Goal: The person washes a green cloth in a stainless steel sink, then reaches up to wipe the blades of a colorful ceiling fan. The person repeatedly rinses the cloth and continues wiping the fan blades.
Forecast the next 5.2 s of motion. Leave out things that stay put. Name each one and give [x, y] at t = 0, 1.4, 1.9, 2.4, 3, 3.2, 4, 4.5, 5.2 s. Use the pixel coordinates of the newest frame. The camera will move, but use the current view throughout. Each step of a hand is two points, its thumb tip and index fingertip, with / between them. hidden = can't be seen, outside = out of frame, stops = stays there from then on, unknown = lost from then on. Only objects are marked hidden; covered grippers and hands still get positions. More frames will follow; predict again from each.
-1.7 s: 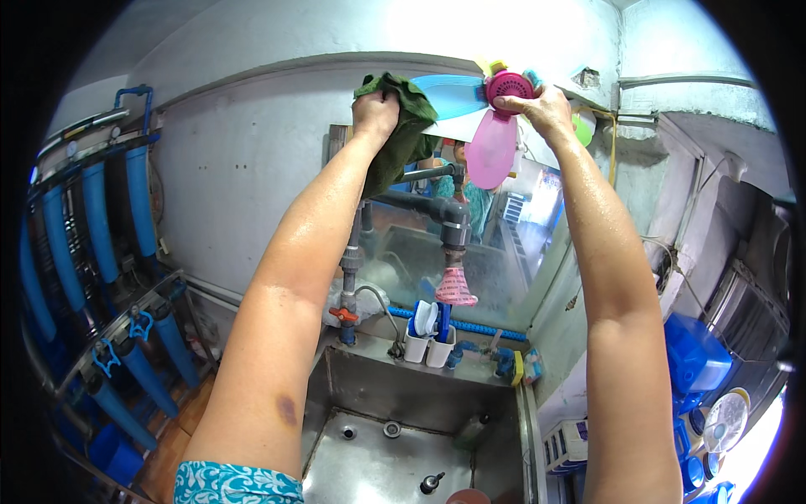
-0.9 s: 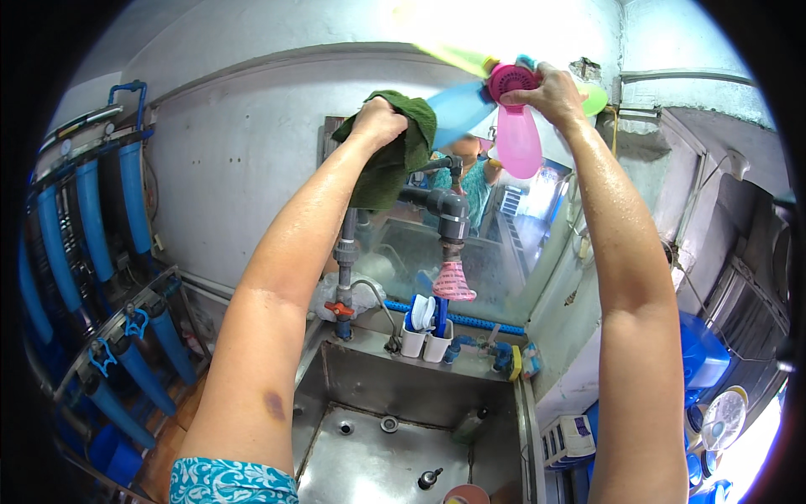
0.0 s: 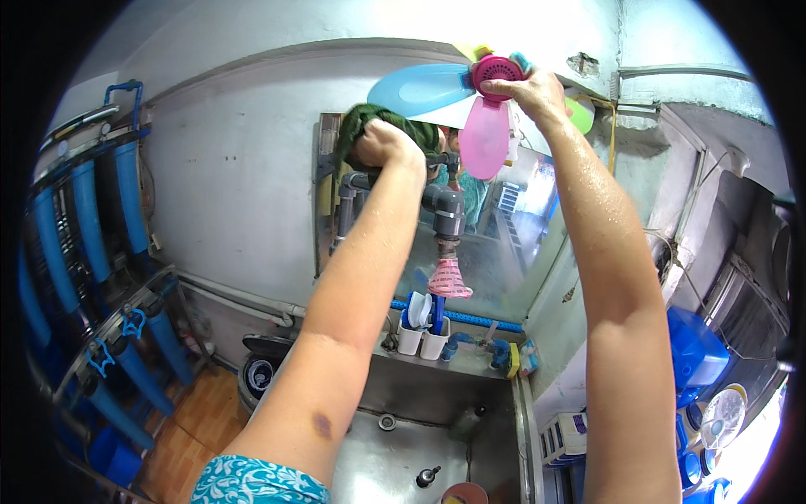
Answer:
dark green cloth: [393, 132] [420, 136] [352, 116] [409, 121] [387, 134] [372, 134] [366, 100] [398, 144] [448, 148]
multicolored ceiling fan: [497, 77] [497, 77] [499, 80] [492, 82] [503, 82] [500, 82] [497, 83] [508, 89] [511, 89]
left hand: [375, 126]/[383, 128] [413, 92]/[420, 84] [341, 78]/[346, 75] [422, 89]/[421, 79] [384, 85]/[387, 80] [361, 83]/[369, 82] [358, 63]/[361, 57] [373, 91]/[375, 93] [449, 100]/[455, 90]
right hand: [486, 90]/[515, 78] [480, 85]/[513, 91] [494, 97]/[519, 72] [509, 94]/[497, 58] [517, 95]/[514, 55] [508, 96]/[515, 59] [498, 100]/[516, 63] [470, 109]/[482, 122] [483, 114]/[482, 111]

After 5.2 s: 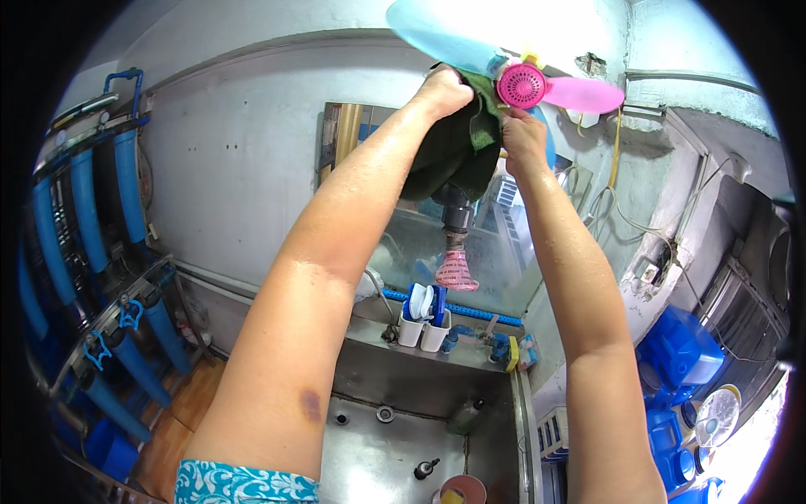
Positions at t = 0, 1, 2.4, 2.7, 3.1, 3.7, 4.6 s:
dark green cloth: [456, 141] [424, 158] [422, 144] [442, 138] [423, 151] [408, 140] [442, 139]
multicolored ceiling fan: [521, 86] [517, 89] [510, 94] [509, 95] [514, 92] [518, 88] [500, 96]
left hand: [459, 93]/[465, 84] [410, 116]/[418, 109] [402, 102]/[408, 101] [443, 114]/[447, 110] [395, 116]/[396, 108] [416, 100]/[418, 93] [460, 107]/[462, 91]
right hand: [492, 109]/[491, 106] [475, 99]/[475, 102] [466, 102]/[467, 106] [467, 104]/[469, 104] [469, 106]/[477, 104] [484, 112]/[487, 112] [506, 130]/[507, 129]

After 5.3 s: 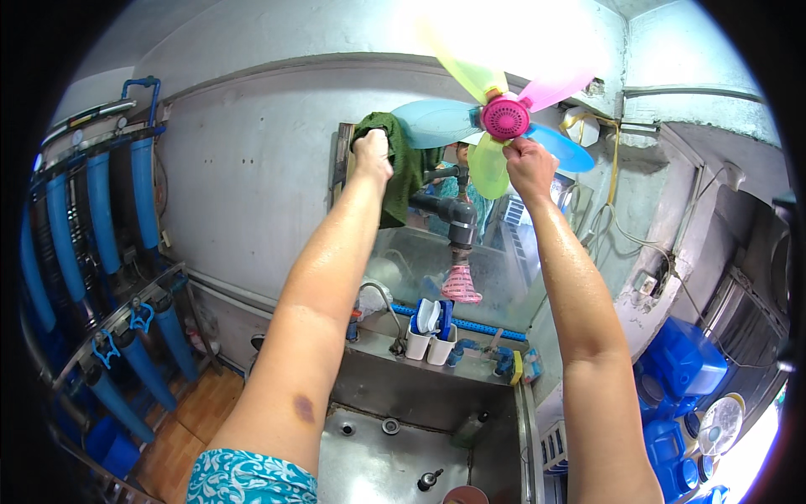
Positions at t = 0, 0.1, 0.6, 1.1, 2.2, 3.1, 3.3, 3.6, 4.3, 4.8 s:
dark green cloth: [399, 164] [424, 164] [431, 164] [438, 137] [421, 168] [368, 139] [363, 144] [402, 145] [355, 308] [439, 345]
left hand: [381, 131]/[384, 127] [393, 127]/[399, 120] [399, 127]/[397, 123] [468, 139]/[468, 113] [423, 154]/[424, 156] [378, 97]/[378, 89] [380, 97]/[384, 91] [397, 89]/[400, 85] [355, 294]/[362, 283] [449, 343]/[456, 300]
right hand: [508, 148]/[507, 150] [505, 149]/[503, 150] [505, 150]/[503, 149] [519, 147]/[519, 147] [532, 136]/[537, 133] [509, 142]/[511, 137] [512, 144]/[512, 139] [514, 145]/[513, 141] [534, 149]/[539, 141] [476, 348]/[448, 302]

